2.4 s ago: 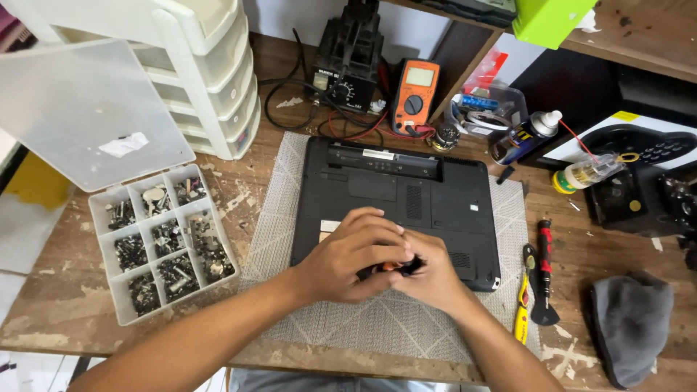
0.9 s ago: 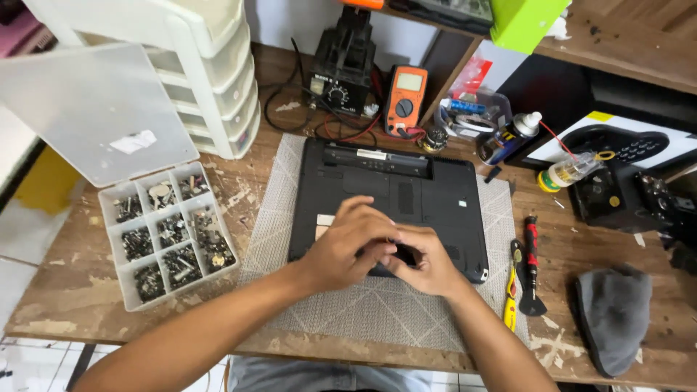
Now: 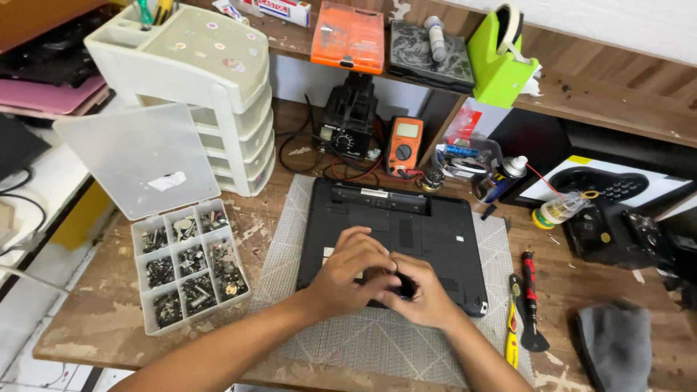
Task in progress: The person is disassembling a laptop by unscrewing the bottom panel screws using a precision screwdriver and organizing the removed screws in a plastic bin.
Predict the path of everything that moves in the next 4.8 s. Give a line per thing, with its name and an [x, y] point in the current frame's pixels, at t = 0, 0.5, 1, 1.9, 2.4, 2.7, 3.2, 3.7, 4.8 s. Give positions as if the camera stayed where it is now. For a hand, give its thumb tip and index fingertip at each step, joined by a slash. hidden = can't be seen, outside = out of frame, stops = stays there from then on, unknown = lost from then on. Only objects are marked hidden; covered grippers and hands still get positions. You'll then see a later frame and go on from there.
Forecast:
orange and black precision screwdriver: [394, 283] [400, 287] [399, 282] [403, 282] [397, 284] [395, 285] [426, 258] [448, 253] [458, 244]
left hand: [398, 280]/[392, 271] [398, 276]/[397, 270] [395, 275]/[401, 269] [398, 280]/[404, 272] [404, 297]/[399, 279] [405, 299]/[404, 279] [394, 277]/[394, 256] [392, 270]/[391, 275] [370, 243]/[379, 247]
right hand: [374, 290]/[382, 288] [376, 288]/[379, 287] [378, 286]/[381, 285] [385, 281]/[381, 275] [376, 293]/[381, 278] [376, 295]/[375, 273] [412, 266]/[420, 254] [440, 251]/[446, 247] [451, 242]/[454, 242]

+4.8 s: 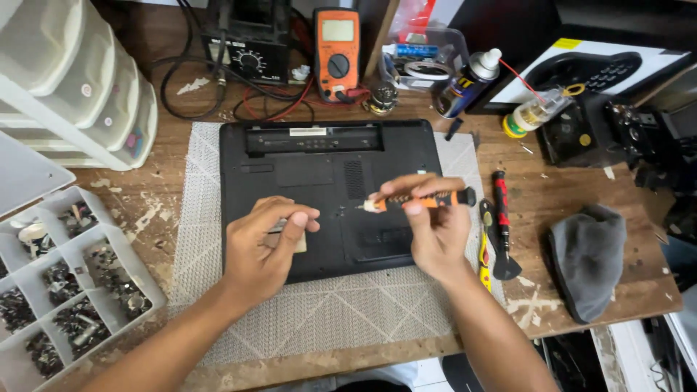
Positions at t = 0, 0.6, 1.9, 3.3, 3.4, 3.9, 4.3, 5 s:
orange and black precision screwdriver: [419, 201] [403, 211] [614, 214] [505, 183] [493, 174] [467, 153] [449, 142] [454, 142]
left hand: [303, 214]/[317, 217] [134, 215]/[230, 199] [311, 251]/[288, 268] [370, 198]/[355, 156] [367, 198]/[354, 156] [359, 213]/[350, 169] [361, 210]/[352, 167] [391, 208]/[391, 163]
right hand: [408, 201]/[414, 197] [388, 217]/[394, 207] [628, 192]/[686, 183] [502, 171]/[537, 162] [489, 162]/[518, 150] [455, 137]/[489, 126] [436, 137]/[458, 106] [435, 159]/[461, 113]

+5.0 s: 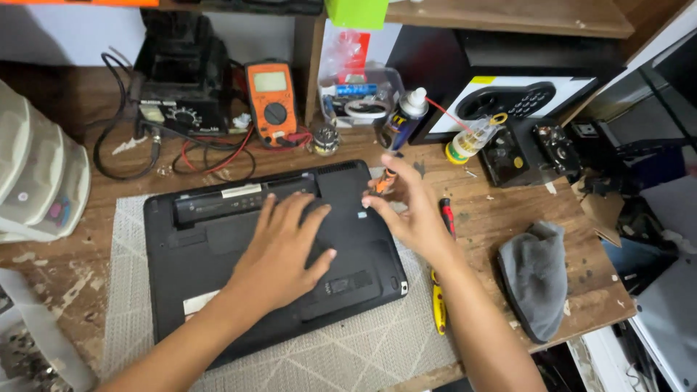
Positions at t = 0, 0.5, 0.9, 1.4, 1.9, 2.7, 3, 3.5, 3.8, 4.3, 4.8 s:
left hand: [330, 253]/[327, 207] [374, 212]/[373, 187] [373, 216]/[378, 184] [363, 217]/[365, 196] [364, 211]/[365, 195] [369, 212]/[360, 199] [367, 211]/[359, 206] [366, 212]/[360, 208] [369, 218]/[357, 202] [366, 212]/[358, 205] [365, 211]/[354, 203]
right hand: [369, 200]/[385, 155] [370, 202]/[383, 158] [376, 202]/[395, 156] [370, 206]/[394, 157] [356, 204]/[384, 163] [368, 200]/[391, 161] [367, 203]/[396, 158] [366, 206]/[393, 158] [367, 205]/[385, 167] [373, 203]/[405, 162] [369, 206]/[399, 163]

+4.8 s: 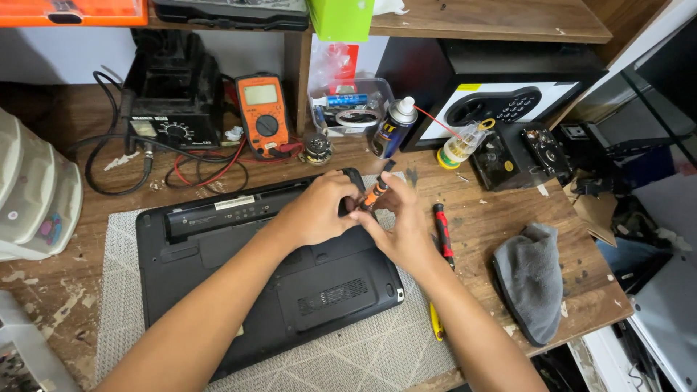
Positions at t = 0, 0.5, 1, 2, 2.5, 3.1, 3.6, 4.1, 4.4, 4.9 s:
orange and black precision screwdriver: [375, 193] [372, 192] [459, 151] [513, 23] [422, 165] [413, 176] [412, 181] [412, 182] [403, 184] [403, 182]
left hand: [358, 219]/[347, 212] [357, 225]/[372, 183] [359, 219]/[374, 182] [368, 214]/[370, 202] [370, 206]/[370, 184] [365, 198]/[368, 196] [364, 203]/[366, 202] [364, 206]/[363, 204] [363, 205]/[362, 203] [371, 208]/[367, 204]
right hand: [361, 214]/[390, 171] [359, 212]/[382, 168] [429, 153]/[487, 123] [509, 15]/[558, 18] [427, 159]/[478, 135] [411, 175]/[449, 148] [404, 182]/[437, 158] [404, 185]/[441, 158] [394, 189]/[435, 161] [382, 189]/[432, 163]

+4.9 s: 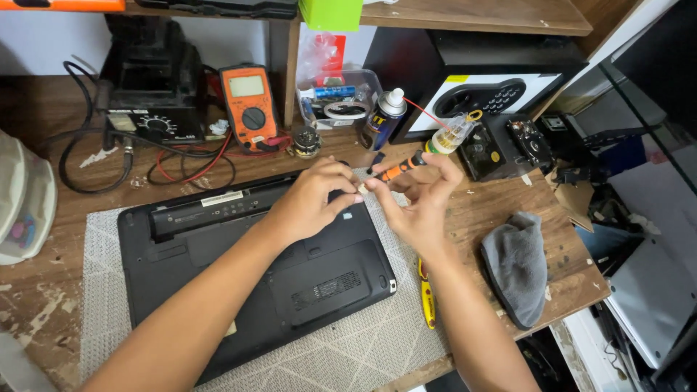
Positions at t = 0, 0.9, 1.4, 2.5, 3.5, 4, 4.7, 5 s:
orange and black precision screwdriver: [393, 172] [372, 177] [366, 180] [414, 157] [360, 189] [364, 191] [427, 188] [430, 241]
left hand: [361, 199]/[357, 195] [354, 234]/[352, 198] [349, 234]/[350, 198] [352, 224]/[351, 190] [424, 40]/[423, 42] [474, 73]/[494, 42] [347, 211]/[360, 195] [350, 204]/[358, 192]
right hand: [372, 179]/[422, 153] [361, 196]/[395, 164] [352, 200]/[379, 165] [400, 162]/[453, 133] [354, 200]/[346, 168] [357, 198]/[352, 170] [417, 191]/[449, 135] [414, 254]/[461, 202]

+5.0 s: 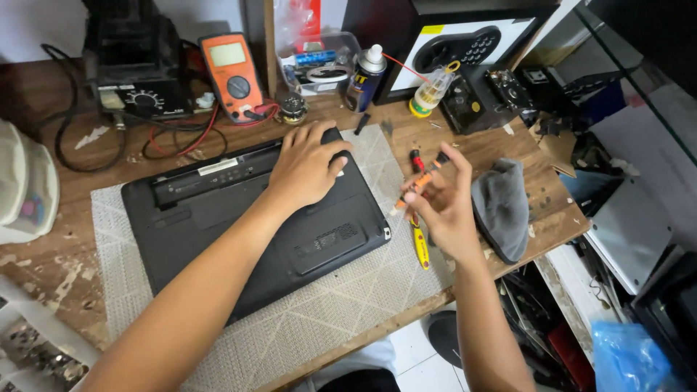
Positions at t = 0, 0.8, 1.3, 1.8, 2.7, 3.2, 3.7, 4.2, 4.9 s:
orange and black precision screwdriver: [420, 183] [417, 215] [413, 216] [345, 217] [315, 161] [346, 134] [373, 135] [376, 158] [378, 168]
black laptop: [256, 223] [256, 223] [256, 223] [256, 223] [267, 225] [272, 225] [268, 224] [269, 224] [266, 234]
left hand: [344, 160]/[350, 149] [341, 162]/[354, 153] [342, 163]/[353, 155] [281, 159]/[296, 151] [219, 222]/[212, 188] [223, 226]/[205, 212] [212, 220]/[187, 202] [187, 236]/[146, 211] [185, 237]/[155, 214]
right hand: [407, 197]/[446, 143] [401, 230]/[438, 197] [396, 226]/[431, 196] [337, 236]/[370, 182] [300, 180]/[332, 131] [336, 140]/[371, 96] [368, 122]/[360, 114] [370, 134]/[362, 130] [373, 155]/[369, 143]

